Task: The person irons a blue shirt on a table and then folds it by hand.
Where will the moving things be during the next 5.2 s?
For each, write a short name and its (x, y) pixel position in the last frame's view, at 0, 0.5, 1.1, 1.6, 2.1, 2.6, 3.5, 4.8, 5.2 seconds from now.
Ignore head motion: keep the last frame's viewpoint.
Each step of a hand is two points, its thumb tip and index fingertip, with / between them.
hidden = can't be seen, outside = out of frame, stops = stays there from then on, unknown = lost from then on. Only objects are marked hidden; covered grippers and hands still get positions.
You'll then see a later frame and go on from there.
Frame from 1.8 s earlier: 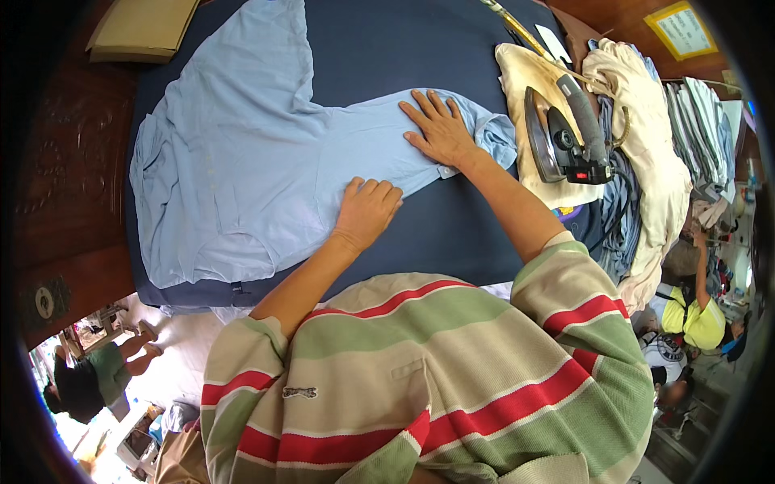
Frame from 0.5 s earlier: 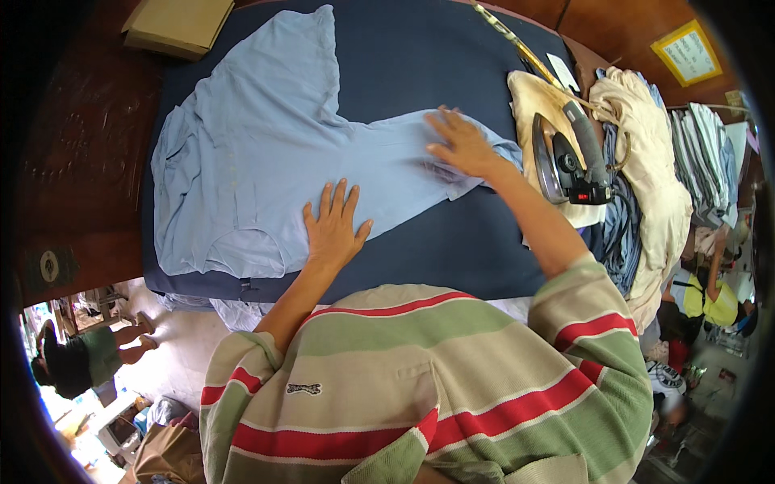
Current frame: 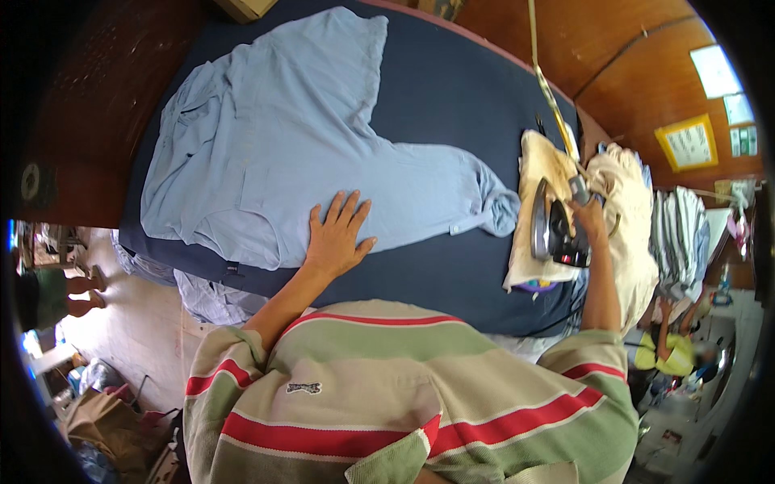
steam iron: (562, 224) (432, 176) (430, 156) (424, 155) (400, 196) (386, 217) (376, 224) (435, 199) (430, 156)
left hand: (369, 237)/(365, 203) (379, 130)/(383, 112) (366, 140)/(368, 129) (378, 219)/(372, 187) (314, 249)/(292, 225) (276, 238)/(268, 230) (276, 238)/(261, 227) (355, 238)/(338, 205) (366, 128)/(365, 117)
right hand: (567, 201)/(577, 196) (441, 160)/(441, 133) (419, 129)/(446, 129) (404, 125)/(431, 119) (392, 193)/(393, 169) (377, 219)/(379, 190) (370, 233)/(373, 205) (431, 220)/(436, 192) (411, 131)/(430, 119)

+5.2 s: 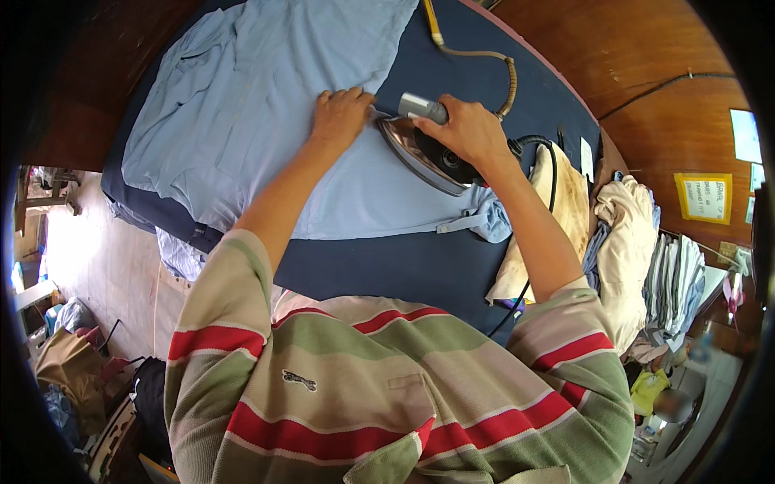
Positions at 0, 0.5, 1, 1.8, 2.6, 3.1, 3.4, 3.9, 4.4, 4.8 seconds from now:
light blue shirt: (279, 121) (279, 121) (279, 121) (279, 121) (279, 121) (279, 121) (279, 121) (279, 121) (279, 121) (295, 131)
steam iron: (434, 151) (479, 117) (571, 207) (573, 208) (571, 206) (495, 168) (501, 166) (501, 165) (526, 161) (567, 223)
left hand: (371, 108)/(373, 95) (361, 108)/(366, 97) (368, 109)/(371, 90) (405, 155)/(408, 124) unknown
right hand: (418, 120)/(443, 111) (487, 101)/(503, 79) (579, 180)/(592, 172) (465, 158)/(469, 133) (586, 188)/(594, 189) (498, 140)/(514, 127) (502, 144)/(516, 131) (501, 146)/(516, 137) (532, 127)/(551, 113) (583, 194)/(595, 188)

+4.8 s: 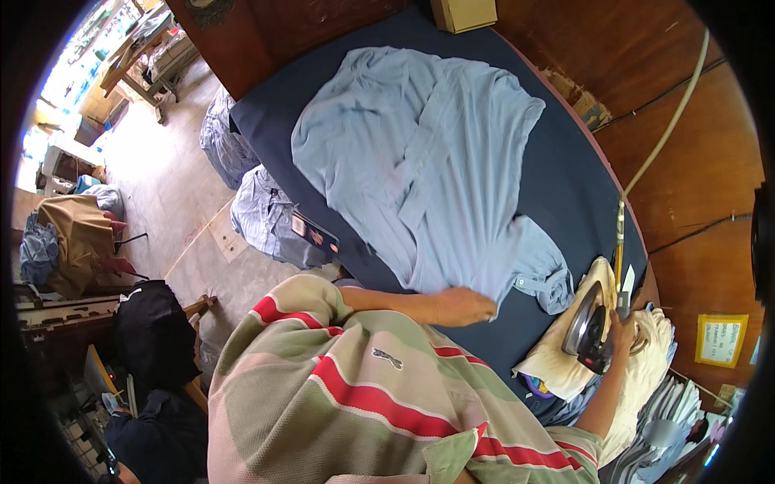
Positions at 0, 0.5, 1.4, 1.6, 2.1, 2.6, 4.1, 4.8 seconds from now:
light blue shirt: (430, 169) (425, 183) (416, 198) (402, 198) (395, 200) (424, 118) (495, 168) (460, 203)
left hand: (484, 317)/(489, 312) (300, 150)/(286, 144) (317, 160)/(324, 147) (253, 146)/(253, 142) (240, 144)/(255, 146) (125, 8)/outside outside (364, 194)/(358, 193)
right hand: (616, 308)/(627, 308) (551, 263)/(563, 252) (428, 103)/(425, 97) (407, 80)/(397, 68) (460, 112)/(461, 100) unknown

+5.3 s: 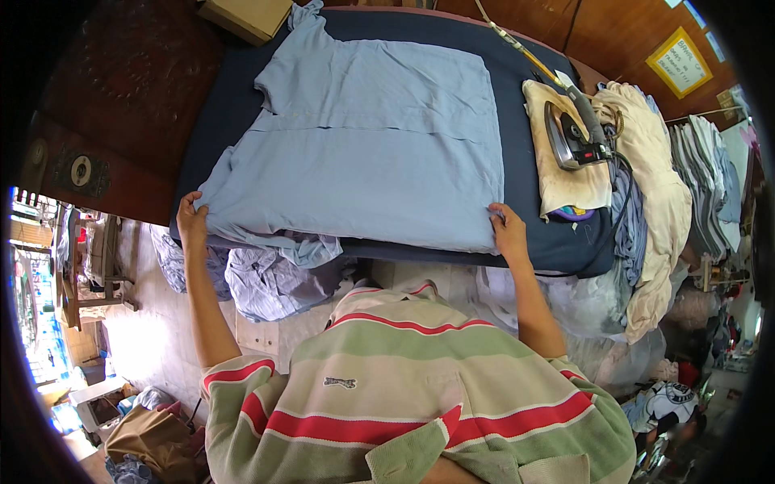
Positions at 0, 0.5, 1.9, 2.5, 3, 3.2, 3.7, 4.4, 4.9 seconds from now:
light blue shirt: (369, 151) (366, 166) (366, 164) (379, 156) (376, 157) (374, 158) (386, 171) (385, 175) (376, 177)
garment hang tag: hidden hidden hidden hidden hidden hidden (250, 142) (220, 140) (222, 129)
left hand: (204, 208)/(199, 192) (191, 225)/(192, 196) (241, 218)/(224, 211) (285, 172)/(281, 163) (275, 164)/(270, 159) (271, 165)/(269, 158) (247, 147)/(252, 135) (233, 169)/(228, 163) (233, 148)/(228, 144)
right hand: (495, 216)/(494, 205) (513, 241)/(512, 231) (523, 143)/(533, 143) (525, 153)/(539, 149) (523, 153)/(536, 149) (523, 153)/(536, 150) (524, 153)/(536, 150) (525, 153)/(536, 147) (518, 154)/(521, 147)

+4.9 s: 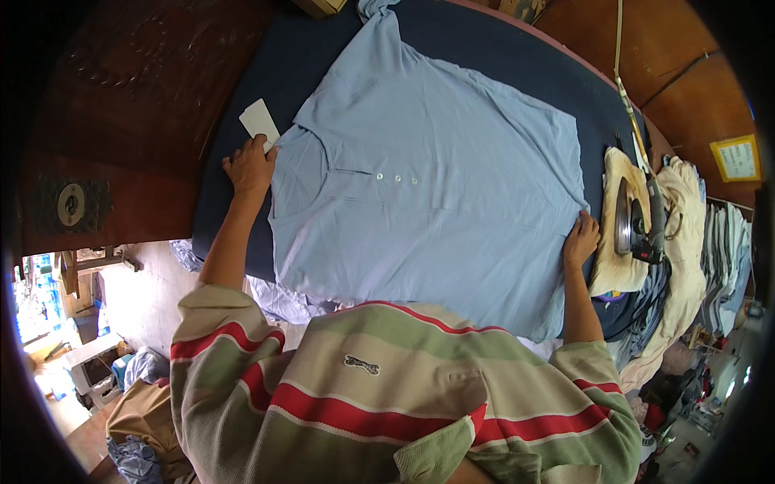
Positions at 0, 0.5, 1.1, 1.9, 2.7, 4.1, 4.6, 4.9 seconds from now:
light blue shirt: (430, 200) (424, 201) (425, 199) (441, 197) (442, 188) (424, 189) (424, 189) (419, 194)
garment hang tag: (258, 123) (256, 122) (256, 122) (256, 122) (256, 122) (261, 121) (236, 137) (242, 145)
left hand: (272, 149)/(265, 142) (267, 204)/(257, 201) (283, 115)/(283, 102) (397, 67)/(414, 48) (383, 37)/(377, 23) (255, 140)/(240, 136) (231, 134)/(211, 128) (265, 167)/(259, 170)
right hand: (580, 219)/(584, 212) (578, 217)/(581, 209) (576, 223)/(578, 218) (570, 116)/(578, 119) (585, 102)/(591, 103) (555, 178)/(566, 159) (545, 208)/(557, 189) (543, 207)/(555, 186)

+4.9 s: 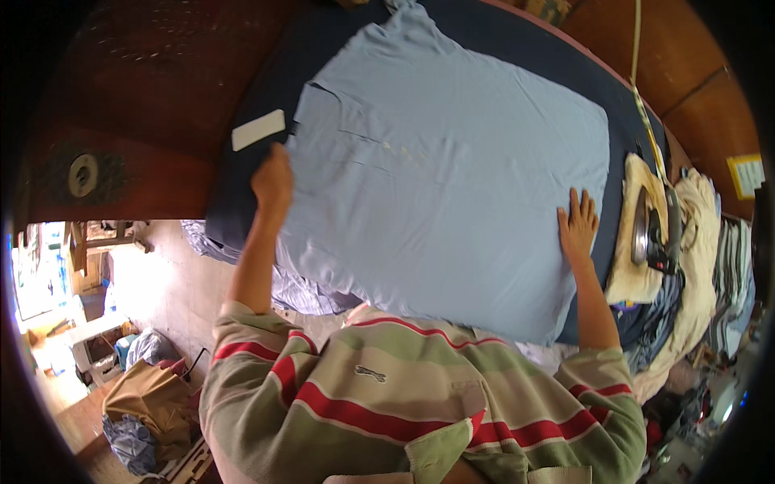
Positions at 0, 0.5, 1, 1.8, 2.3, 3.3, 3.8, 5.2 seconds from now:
light blue shirt: (442, 188) (455, 194) (450, 185) (452, 180) (455, 181) (450, 171) (446, 168) (449, 176)
left hand: (287, 150)/(280, 153) (279, 185)/(264, 187) (354, 273)/(344, 255) (369, 289)/(369, 287) (375, 302)/(373, 304) (260, 219)/(259, 219) (299, 252)/(302, 248) (264, 244)/(275, 248)
right hand: (565, 210)/(579, 190) (577, 258)/(596, 246) (561, 316)/(563, 326) (565, 335)/(566, 331) (558, 345)/(561, 342) (588, 288)/(587, 286) (556, 299)/(554, 292) (565, 311)/(565, 296)

